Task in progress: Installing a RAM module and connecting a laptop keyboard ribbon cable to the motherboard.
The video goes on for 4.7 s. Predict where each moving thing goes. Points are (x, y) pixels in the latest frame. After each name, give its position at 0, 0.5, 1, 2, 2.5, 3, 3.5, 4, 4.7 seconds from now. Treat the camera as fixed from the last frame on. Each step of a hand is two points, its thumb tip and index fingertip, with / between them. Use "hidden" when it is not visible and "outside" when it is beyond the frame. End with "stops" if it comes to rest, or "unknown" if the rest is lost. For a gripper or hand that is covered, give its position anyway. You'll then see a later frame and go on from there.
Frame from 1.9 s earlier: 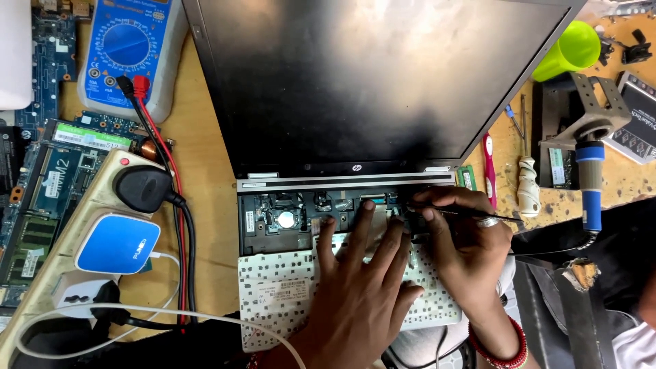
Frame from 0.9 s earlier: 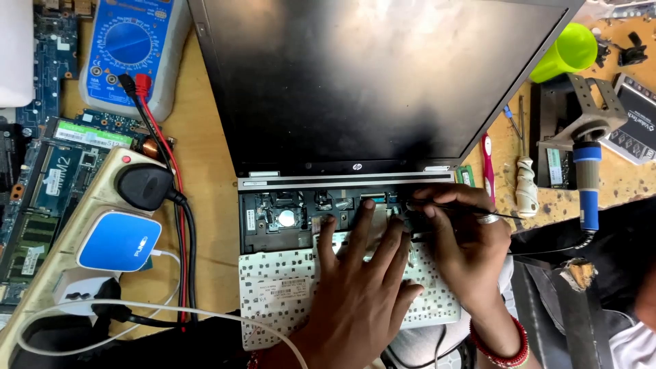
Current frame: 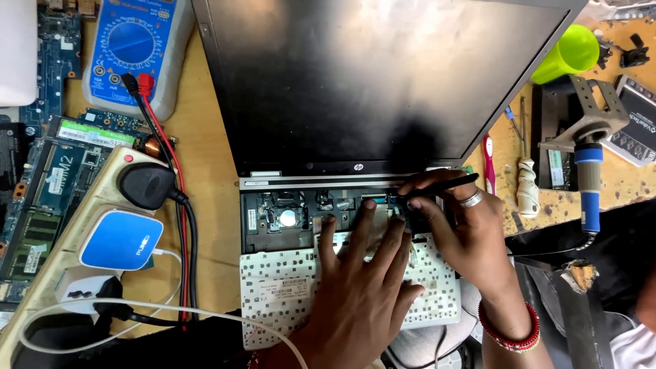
black tweezers: (438, 188) (444, 191) (471, 183) (467, 215) (464, 211) (464, 210) (468, 236) (458, 255) (447, 251)
right hand: (413, 198)/(419, 188) (419, 199)/(428, 195) (440, 193)/(452, 181) (431, 215)/(444, 206) (427, 212)/(440, 206) (428, 210)/(442, 204) (436, 227)/(440, 220) (433, 253)/(440, 247) (433, 251)/(436, 251)

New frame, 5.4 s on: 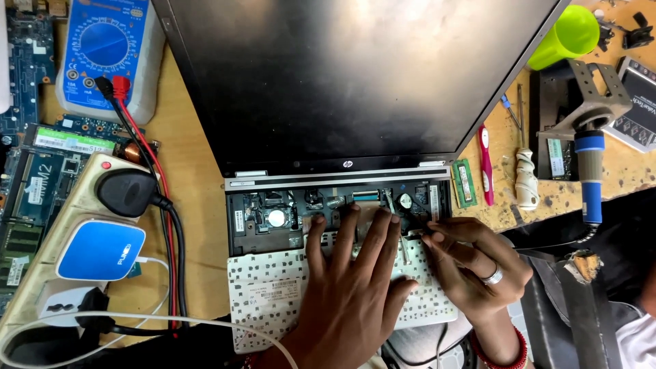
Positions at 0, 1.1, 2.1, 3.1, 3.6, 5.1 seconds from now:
black tweezers: (451, 249) (451, 249) (451, 247) (456, 241) (458, 238) (453, 235)
right hand: (421, 239)/(433, 242) (424, 238)/(434, 244) (422, 234)/(431, 243) (436, 233)/(446, 237) (443, 227)/(445, 231) (437, 225)/(441, 228)

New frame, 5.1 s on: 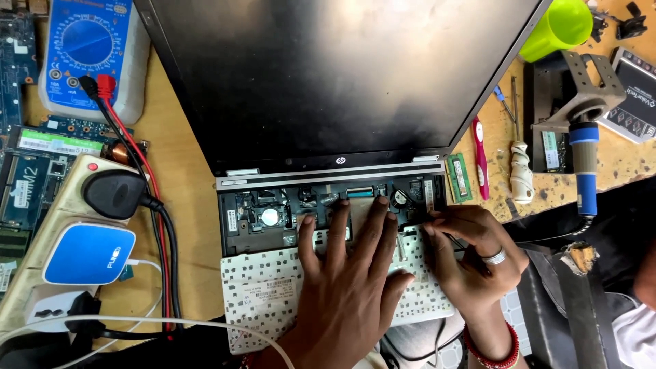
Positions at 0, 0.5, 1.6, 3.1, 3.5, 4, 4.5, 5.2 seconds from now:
black tweezers: (446, 232) (445, 230) (444, 233) (452, 213) (451, 212) (451, 217) (451, 228) (460, 218)
right hand: (429, 221)/(433, 225) (436, 221)/(436, 225) (425, 229)/(429, 230) (443, 208)/(451, 208) (433, 209)/(441, 212) (434, 213)/(444, 217) (433, 220)/(442, 227) (451, 215)/(462, 210)

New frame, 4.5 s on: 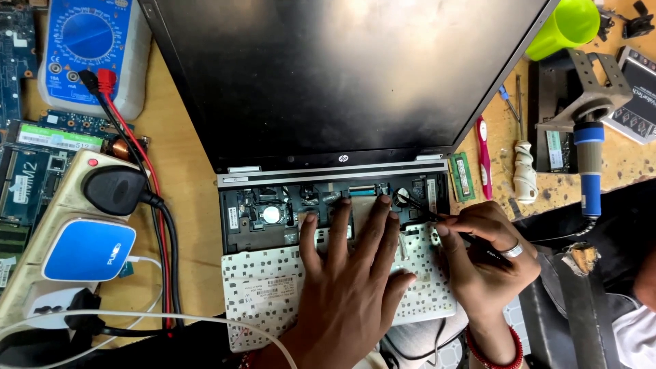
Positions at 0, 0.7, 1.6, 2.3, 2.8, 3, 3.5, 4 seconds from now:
black tweezers: (455, 228) (464, 218) (468, 215) (458, 220) (456, 219) (455, 219) (454, 221) (461, 223)
right hand: (436, 220)/(446, 227) (454, 215)/(466, 210) (465, 216)/(478, 212) (445, 212)/(456, 214) (441, 211)/(453, 215) (440, 212)/(453, 217) (440, 213)/(451, 219) (449, 215)/(457, 221)

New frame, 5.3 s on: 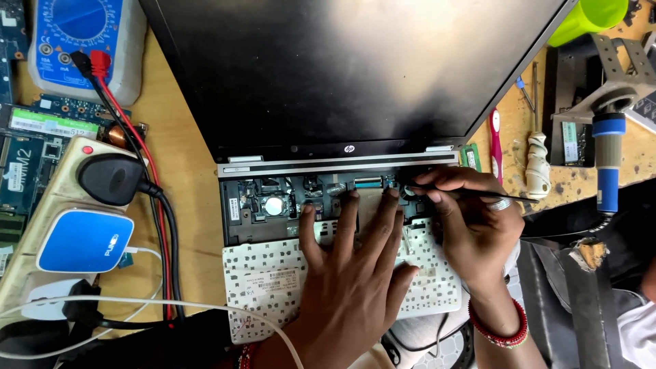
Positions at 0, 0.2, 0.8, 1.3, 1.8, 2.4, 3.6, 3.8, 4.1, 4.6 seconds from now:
black tweezers: (468, 193) (469, 193) (470, 190) (468, 185) (468, 181) (468, 180) (466, 220) (465, 212) (461, 209) (453, 214)
right hand: (433, 190)/(442, 186) (434, 190)/(443, 186) (432, 187)/(442, 183) (432, 185)/(442, 180) (431, 183)/(442, 179) (431, 181)/(443, 178) (424, 204)/(440, 206) (423, 201)/(441, 196) (423, 201)/(437, 195) (417, 200)/(429, 194)

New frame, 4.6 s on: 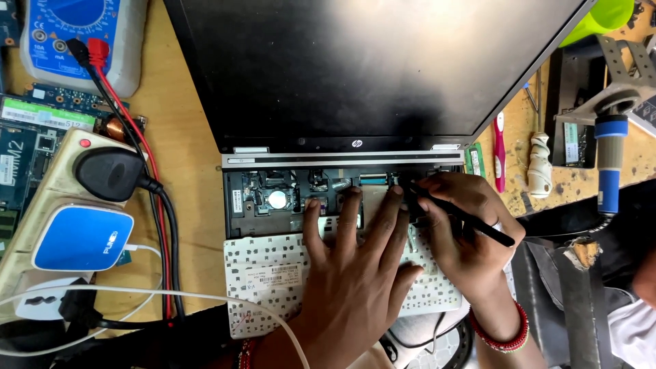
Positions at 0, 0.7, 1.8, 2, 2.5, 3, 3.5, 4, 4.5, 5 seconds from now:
black tweezers: (459, 213) (462, 211) (487, 169) (485, 169) (484, 172) (485, 180) stops
right hand: (423, 199)/(435, 193) (427, 196)/(439, 199) (457, 159)/(457, 174) (457, 158)/(454, 174) (454, 165)/(465, 171) (453, 168)/(459, 177) (449, 169)/(459, 177) stops

